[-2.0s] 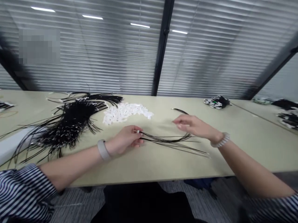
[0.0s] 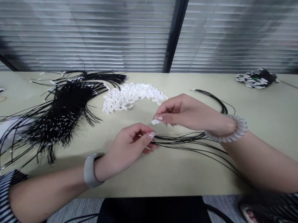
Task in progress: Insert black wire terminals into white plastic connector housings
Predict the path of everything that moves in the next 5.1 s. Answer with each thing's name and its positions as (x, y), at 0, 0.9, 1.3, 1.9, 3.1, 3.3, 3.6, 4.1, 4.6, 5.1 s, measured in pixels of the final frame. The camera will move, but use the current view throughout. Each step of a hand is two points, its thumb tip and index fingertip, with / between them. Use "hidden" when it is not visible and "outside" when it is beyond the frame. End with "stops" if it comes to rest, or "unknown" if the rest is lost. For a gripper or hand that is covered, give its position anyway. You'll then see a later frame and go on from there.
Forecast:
black wire harness with white end connector: (183, 141) (183, 144) (181, 145) (175, 142) (174, 143) (175, 142) (178, 139) (180, 142) (179, 145) (174, 152)
small white plastic connector housing: (156, 121) (150, 129) (147, 133) (143, 126) (144, 126) (143, 125) (143, 123) (144, 126) (146, 127) (149, 134)
left hand: (155, 133)/(154, 135) (155, 135)/(151, 139) (151, 138)/(148, 143) (148, 131)/(147, 136) (147, 131)/(148, 135) (147, 130)/(148, 134) (146, 128)/(147, 134) (148, 131)/(148, 137) (149, 133)/(150, 140) (155, 141)/(152, 150)
right hand: (158, 117)/(157, 122) (152, 126)/(153, 124) (158, 137)/(162, 143) (162, 133)/(166, 134) (162, 133)/(164, 140) (164, 127)/(164, 133) (182, 101)/(176, 98) (170, 116)/(169, 123) (167, 121)/(164, 128) (162, 130)/(159, 135)

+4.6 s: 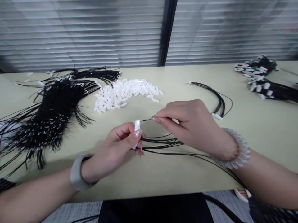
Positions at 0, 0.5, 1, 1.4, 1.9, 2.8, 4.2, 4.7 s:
black wire harness with white end connector: (171, 143) (168, 150) (165, 137) (163, 139) (169, 136) (167, 140) (161, 147) (161, 144)
small white plastic connector housing: (137, 126) (142, 133) (133, 124) (134, 126) (135, 123) (138, 129) (140, 133) (140, 130)
left hand: (141, 133)/(142, 140) (147, 140)/(145, 150) (139, 129)/(141, 133) (140, 131)/(144, 135) (140, 128)/(141, 134) (144, 134)/(144, 142) (145, 137)/(142, 149) (145, 135)/(144, 144)
right hand: (159, 119)/(156, 125) (155, 128)/(152, 133) (158, 128)/(172, 134) (155, 132)/(163, 137) (200, 78)/(192, 71) (159, 118)/(162, 126) (150, 126)/(153, 132) (146, 124)/(148, 131)

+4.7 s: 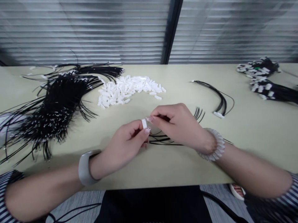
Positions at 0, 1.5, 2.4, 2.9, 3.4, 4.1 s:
black wire harness with white end connector: (165, 139) (162, 126) (170, 126) (170, 124) (170, 141) (164, 129)
small white plastic connector housing: (144, 125) (133, 116) (132, 114) (136, 117) (145, 126) (137, 118)
left hand: (149, 129)/(148, 138) (138, 120)/(141, 124) (138, 117)/(140, 124) (142, 120)/(143, 126) (151, 132)/(151, 139) (144, 123)/(146, 130)
right hand: (151, 119)/(153, 126) (166, 127)/(177, 131) (188, 99)/(186, 99) (186, 97)/(182, 87) (163, 116)/(160, 122) (164, 122)/(172, 127)

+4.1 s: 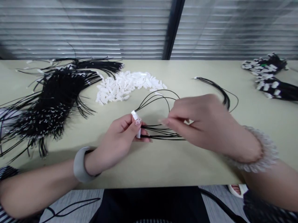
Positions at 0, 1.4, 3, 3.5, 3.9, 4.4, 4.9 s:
black wire harness with white end connector: (163, 127) (170, 137) (169, 137) (165, 143) (169, 123) (165, 118) (164, 116)
small white plastic connector housing: (135, 116) (143, 125) (144, 126) (145, 128) (133, 115) (130, 112) (129, 111)
left hand: (143, 121)/(145, 128) (150, 130)/(150, 138) (151, 132)/(151, 138) (151, 134)/(151, 143) (141, 119)/(144, 125) (137, 115)/(141, 121) (136, 114)/(138, 120)
right hand: (163, 121)/(172, 125) (164, 113)/(164, 120) (157, 113)/(171, 125) (154, 122)/(159, 129) (178, 87)/(184, 104) (164, 117)/(169, 123) (220, 62)/(217, 43)

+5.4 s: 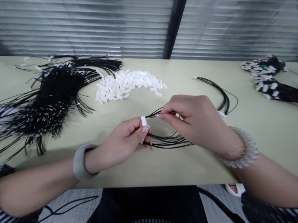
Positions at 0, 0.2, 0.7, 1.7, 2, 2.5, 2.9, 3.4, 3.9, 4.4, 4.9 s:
black wire harness with white end connector: (169, 138) (169, 140) (162, 123) (168, 137) (166, 139) (166, 140) (168, 141) (170, 120) (172, 113) (171, 111) (173, 113)
small white plastic connector housing: (144, 122) (144, 123) (135, 114) (143, 122) (145, 123) (145, 125) (146, 126) (132, 111) stops
left hand: (151, 127)/(151, 136) (151, 128)/(151, 137) (143, 119)/(144, 127) (150, 125)/(150, 134) (151, 129)/(151, 138) (151, 131)/(153, 137) (152, 131)/(151, 141) (139, 115)/(143, 123) (136, 116)/(141, 121) stops
right hand: (164, 114)/(165, 120) (163, 115)/(163, 121) (164, 116)/(171, 116) (165, 113)/(163, 119) (160, 117)/(162, 124) (157, 120)/(162, 129) (156, 120)/(160, 128) (177, 90)/(184, 106) (158, 129)/(159, 136) (161, 123)/(160, 126) (153, 131)/(157, 133)

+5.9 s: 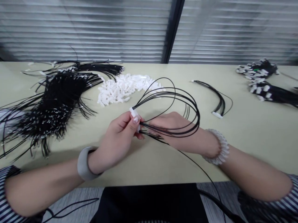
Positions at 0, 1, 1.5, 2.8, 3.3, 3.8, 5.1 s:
black wire harness with white end connector: (169, 115) (162, 122) (163, 132) (155, 118) (154, 117) (161, 121) (163, 136)
small white plastic connector housing: (133, 113) (134, 113) (140, 117) (133, 111) (133, 112) (133, 111) (142, 120)
left hand: (139, 118)/(143, 124) (140, 116)/(142, 124) (143, 121)/(146, 130) (136, 115)/(141, 122) (137, 115)/(140, 123) (137, 115)/(141, 122) (145, 125)/(145, 134)
right hand: (148, 133)/(145, 138) (168, 111)/(166, 117) (160, 119)/(146, 119) (155, 137)/(161, 139) (163, 124)/(167, 130) (231, 64)/(233, 40) (152, 122)/(152, 121)

